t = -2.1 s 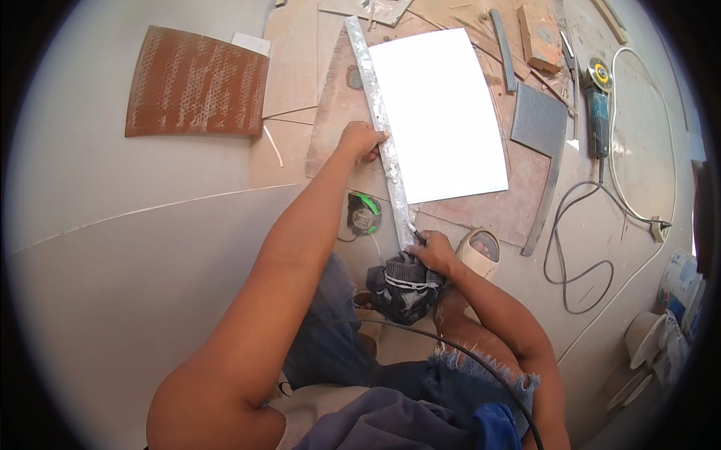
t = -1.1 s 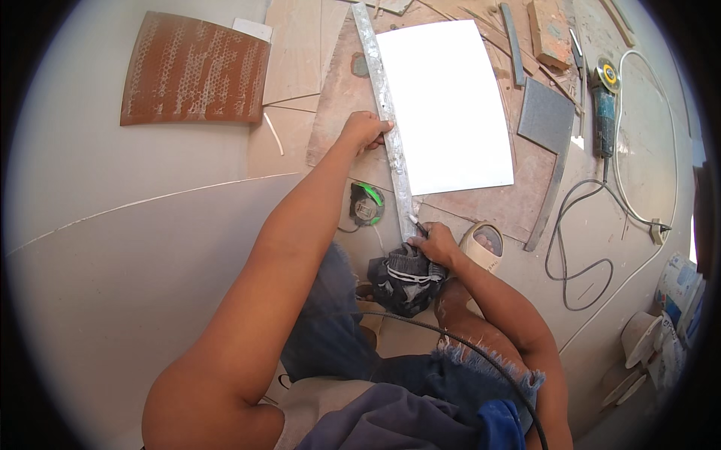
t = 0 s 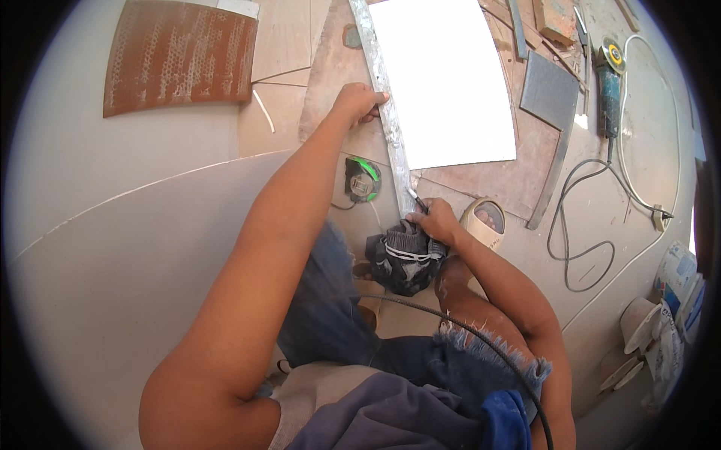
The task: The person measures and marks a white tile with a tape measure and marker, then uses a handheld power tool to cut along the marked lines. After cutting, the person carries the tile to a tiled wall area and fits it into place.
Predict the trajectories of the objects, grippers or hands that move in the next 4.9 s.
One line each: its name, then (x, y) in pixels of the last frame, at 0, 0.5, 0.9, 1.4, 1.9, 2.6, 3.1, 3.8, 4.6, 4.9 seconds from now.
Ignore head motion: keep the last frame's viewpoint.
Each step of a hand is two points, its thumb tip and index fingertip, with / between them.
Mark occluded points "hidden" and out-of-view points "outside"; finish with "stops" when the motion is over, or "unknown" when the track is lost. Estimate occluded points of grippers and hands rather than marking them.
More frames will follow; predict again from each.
white tile: (445, 81) (445, 81) (445, 81) (445, 81) (445, 81) (445, 81) (445, 81) (439, 77) (445, 79) (451, 146)
metal straightedge: (385, 97) (384, 98) (385, 89) (382, 84) (379, 85) (381, 93) (381, 95) (357, 95) stops
black marker: (419, 202) (430, 189) (445, 59) (381, 12) (380, 24) (417, 156) (452, 196) (515, 250) stops
left hand: (388, 97)/(380, 99) (389, 98)/(380, 100) (395, 102)/(384, 105) (391, 104)/(378, 109) (388, 105)/(375, 108) (386, 100)/(376, 103) (386, 98)/(377, 102) (400, 113)/(382, 113) (467, 94)/(473, 31) (474, 149)/(438, 102)
right hand: (409, 218)/(419, 218) (420, 193)/(427, 197) (428, 53)/(428, 52) (380, 19)/(383, 10) (380, 34)/(381, 25) (415, 165)/(413, 152) (444, 198)/(444, 189) (513, 148)/(521, 136) (477, 129)/(476, 129) (547, 174)/(525, 162)

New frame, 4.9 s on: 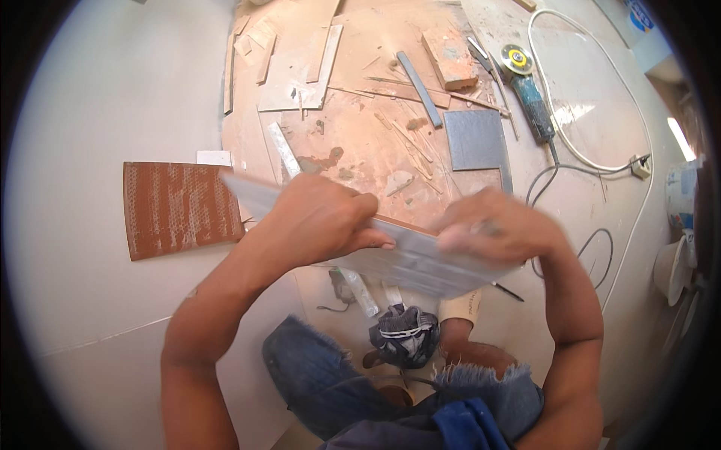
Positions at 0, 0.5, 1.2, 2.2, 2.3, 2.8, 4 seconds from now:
white tile: (383, 242) (392, 211) (403, 192) (385, 167) (388, 166) (386, 160) (384, 154)
teal angle grinder: (528, 94) (528, 94) (528, 94) (528, 94) (528, 94) (527, 92) (609, 169)
left hand: (385, 243)/(349, 220) (335, 199)/(346, 214) (351, 177)/(353, 199) (364, 190)/(338, 190) (383, 219)/(352, 201) (402, 252)/(372, 211) (431, 216)/(438, 200)
right hand: (447, 235)/(436, 231) (470, 256)/(454, 267) (474, 221)/(453, 238) (437, 198)/(463, 201) (476, 176)/(498, 163) (523, 121)/(547, 108) (601, 184)/(591, 181)

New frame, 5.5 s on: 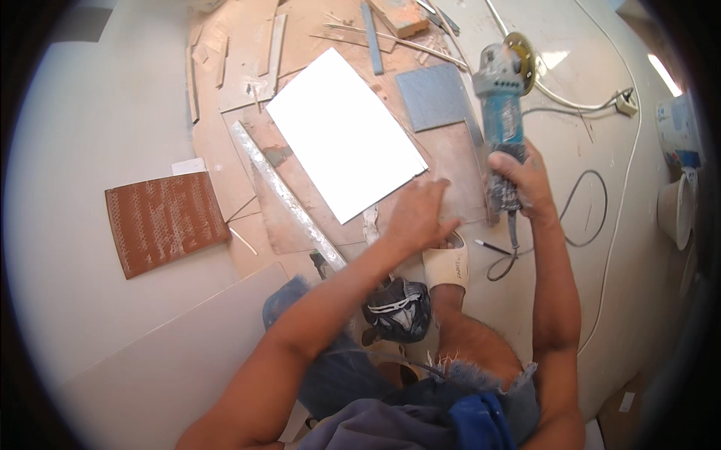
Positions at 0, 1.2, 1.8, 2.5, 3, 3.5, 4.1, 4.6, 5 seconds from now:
teal angle grinder: (504, 121) (344, 105) (330, 83) (329, 76) stops
left hand: (456, 221)/(445, 182) (378, 176)/(351, 147) (364, 216)/(347, 175) (368, 218)/(351, 177) unknown
right hand: (492, 159)/(494, 141) (339, 135)/(356, 123) (329, 110)/(347, 90) (326, 99)/(346, 84) (328, 97)/(341, 88) stops

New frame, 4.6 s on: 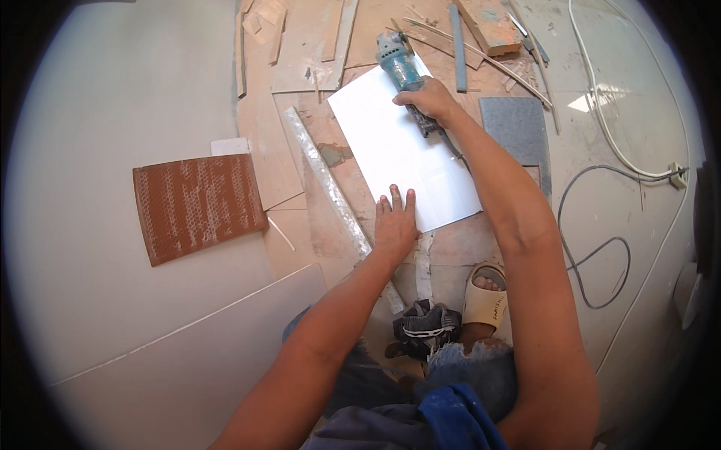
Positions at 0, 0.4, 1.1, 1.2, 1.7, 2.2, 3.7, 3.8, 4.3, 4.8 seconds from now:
teal angle grinder: (406, 79) (404, 79) (405, 79) (406, 79) (407, 82) (407, 82) (413, 90) (413, 91) (415, 94) (417, 97)
right hand: (400, 101)/(413, 95) (398, 101)/(413, 95) (397, 101)/(411, 100) (397, 99)/(411, 99) (399, 101)/(413, 100) (400, 103)/(413, 102) (405, 111)/(418, 110) (407, 113)/(418, 111) (409, 117)/(420, 114) (411, 121)/(423, 119)

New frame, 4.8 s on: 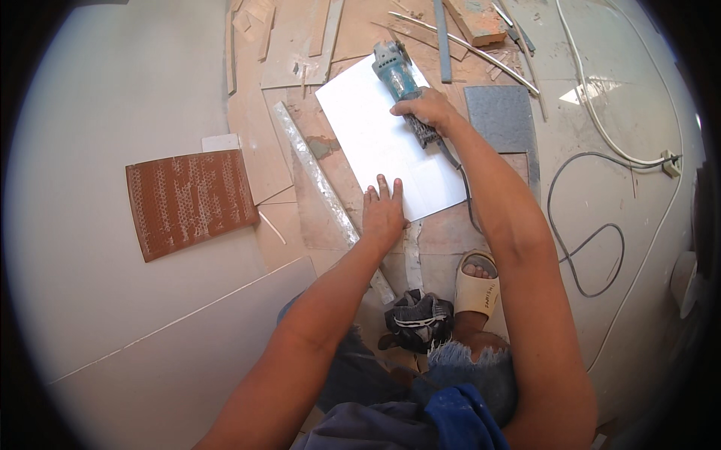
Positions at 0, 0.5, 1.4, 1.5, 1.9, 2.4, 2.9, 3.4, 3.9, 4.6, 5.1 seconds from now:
teal angle grinder: (403, 89) (404, 92) (407, 98) (409, 98) (414, 101) (414, 103) (415, 108) (416, 109) (418, 112) (422, 119) (422, 124)
right hand: (397, 112)/(410, 110) (397, 115)/(411, 114) (402, 122)/(414, 118) (401, 124)/(418, 117) (407, 126)/(416, 124) (407, 130)/(419, 126) (409, 132)/(417, 130) (410, 135)/(418, 132) (413, 138)/(420, 135) (415, 145)/(422, 141) (416, 150)/(428, 143)

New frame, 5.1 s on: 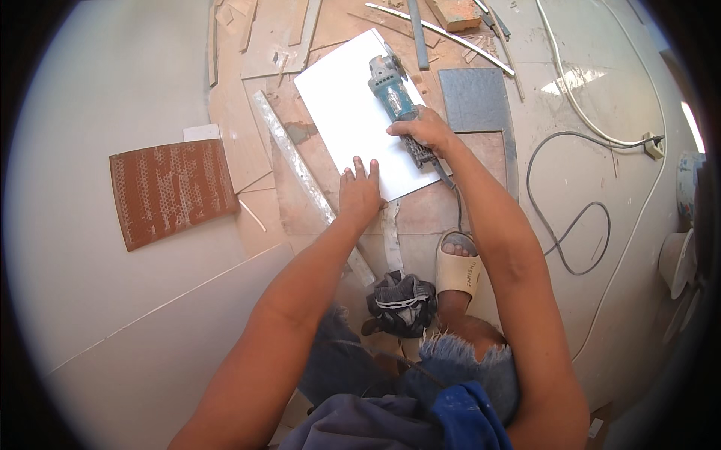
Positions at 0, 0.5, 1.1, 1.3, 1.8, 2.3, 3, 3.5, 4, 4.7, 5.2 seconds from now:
teal angle grinder: (398, 107) (400, 110) (399, 113) (400, 115) (407, 118) (406, 121) (409, 125) (412, 129) (407, 131) (415, 137) (418, 141)
right hand: (392, 132)/(404, 126) (393, 134)/(401, 129) (394, 139)/(402, 133) (396, 143)/(403, 136) (399, 145)/(411, 134) (400, 148)/(408, 141) (402, 153)/(414, 142) (404, 155)/(411, 149) (402, 160)/(418, 145) (407, 165)/(418, 153) (411, 168)/(418, 158)

